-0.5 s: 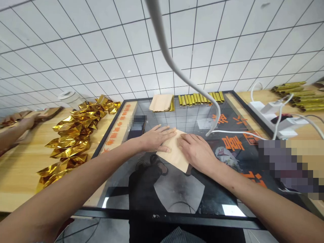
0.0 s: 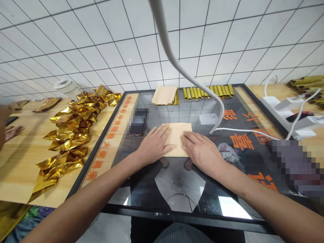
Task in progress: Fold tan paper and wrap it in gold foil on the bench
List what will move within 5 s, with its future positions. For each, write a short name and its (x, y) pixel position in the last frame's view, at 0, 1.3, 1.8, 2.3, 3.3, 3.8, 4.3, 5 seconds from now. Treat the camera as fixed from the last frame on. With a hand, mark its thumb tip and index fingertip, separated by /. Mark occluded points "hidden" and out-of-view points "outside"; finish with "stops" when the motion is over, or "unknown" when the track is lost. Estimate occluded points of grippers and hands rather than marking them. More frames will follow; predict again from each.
left hand: (174, 145)/(171, 130) (165, 168)/(167, 152) (194, 178)/(191, 156) (195, 174)/(191, 154) (193, 172)/(192, 153) (193, 171)/(192, 154) stops
right hand: (185, 145)/(181, 139) (188, 143)/(184, 137) (192, 138)/(188, 133) unknown

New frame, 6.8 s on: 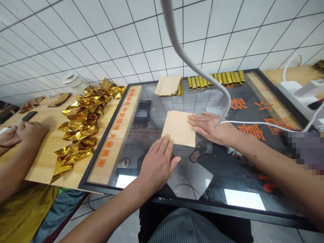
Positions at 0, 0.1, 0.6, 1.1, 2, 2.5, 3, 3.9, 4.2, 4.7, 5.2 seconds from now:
left hand: (179, 156)/(173, 141) (177, 159)/(172, 143) (173, 159)/(171, 144) (167, 137)/(171, 130) (170, 125)/(172, 118) (181, 136)/(177, 129) (182, 131)/(181, 126) (182, 134)/(177, 118) (181, 134)/(176, 118) (181, 127)/(181, 116) (184, 129)/(181, 117)
right hand: (195, 129)/(186, 123) (195, 129)/(187, 123) (182, 139)/(180, 125) (182, 139)/(180, 125) (183, 138)/(179, 125) (193, 130)/(187, 119) (195, 129)/(188, 121) (185, 130)/(183, 118) (186, 129)/(185, 116) stops

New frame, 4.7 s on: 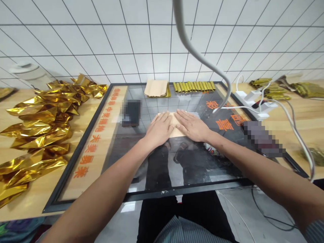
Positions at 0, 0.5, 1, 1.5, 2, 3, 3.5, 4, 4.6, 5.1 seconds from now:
left hand: (173, 124)/(171, 115) (175, 125)/(171, 116) (175, 126)/(170, 116) (175, 126)/(169, 116) (175, 130)/(170, 116) (164, 126)/(165, 119) (164, 126)/(165, 119) (163, 126)/(164, 118) (164, 126)/(165, 118) (174, 131)/(175, 124)
right hand: (176, 126)/(175, 114) (177, 126)/(174, 115) (180, 122)/(179, 113) (178, 127)/(173, 117) (182, 122)/(178, 113) (182, 124)/(177, 111) (174, 137)/(170, 120) (172, 138)/(168, 126) (173, 142)/(174, 126) (176, 137)/(179, 122)

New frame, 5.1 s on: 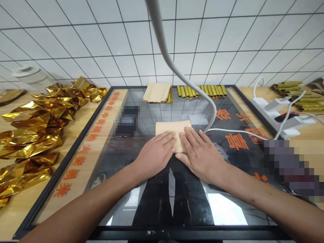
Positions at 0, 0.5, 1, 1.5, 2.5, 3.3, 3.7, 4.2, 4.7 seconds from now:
left hand: (173, 146)/(176, 137) (171, 144)/(175, 138) (172, 145)/(177, 139) (187, 165)/(190, 157) (189, 171)/(197, 164) stops
right hand: (176, 154)/(181, 134) (186, 140)/(184, 130) (190, 132)/(189, 119) (184, 140)/(189, 118) (187, 131)/(193, 110) (189, 121)/(193, 105) (183, 127)/(187, 109) (175, 140)/(162, 137) (167, 134)/(159, 126)

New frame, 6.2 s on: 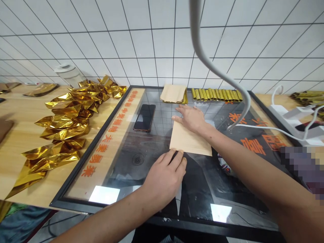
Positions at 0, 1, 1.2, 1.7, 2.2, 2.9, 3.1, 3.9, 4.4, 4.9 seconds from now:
left hand: (183, 169)/(185, 160) (186, 163)/(186, 158) (192, 142)/(193, 138) (189, 141)/(187, 136) (190, 143)/(189, 135) (189, 142)/(190, 128) (190, 144)/(188, 133) (189, 143)/(188, 132) (196, 154)/(199, 144) (195, 155)/(198, 151)
right hand: (173, 116)/(175, 111) (190, 135)/(191, 123) (191, 135)/(191, 123) (201, 127)/(201, 115) (187, 133)/(185, 122) (184, 135)/(183, 123) (191, 131)/(189, 121) (204, 129)/(203, 117) (196, 135)/(191, 125) (190, 138)/(186, 128)

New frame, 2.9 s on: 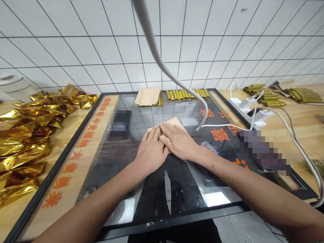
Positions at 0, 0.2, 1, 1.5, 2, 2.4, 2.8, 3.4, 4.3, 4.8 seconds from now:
left hand: (167, 142)/(167, 129) (169, 144)/(166, 134) (167, 144)/(166, 133) (174, 152)/(177, 142) (174, 154)/(176, 149) (175, 154)/(178, 146) (169, 145)/(175, 142) (165, 143)/(166, 134) (165, 143)/(163, 131) (165, 142)/(164, 131)
right hand: (161, 137)/(160, 125) (168, 132)/(167, 122) (180, 128)/(178, 117) (173, 134)/(169, 126) (167, 139)/(163, 129) (173, 132)/(170, 123) (172, 135)/(168, 128) (178, 130)/(176, 122) (177, 133)/(175, 124) (172, 133)/(171, 122)

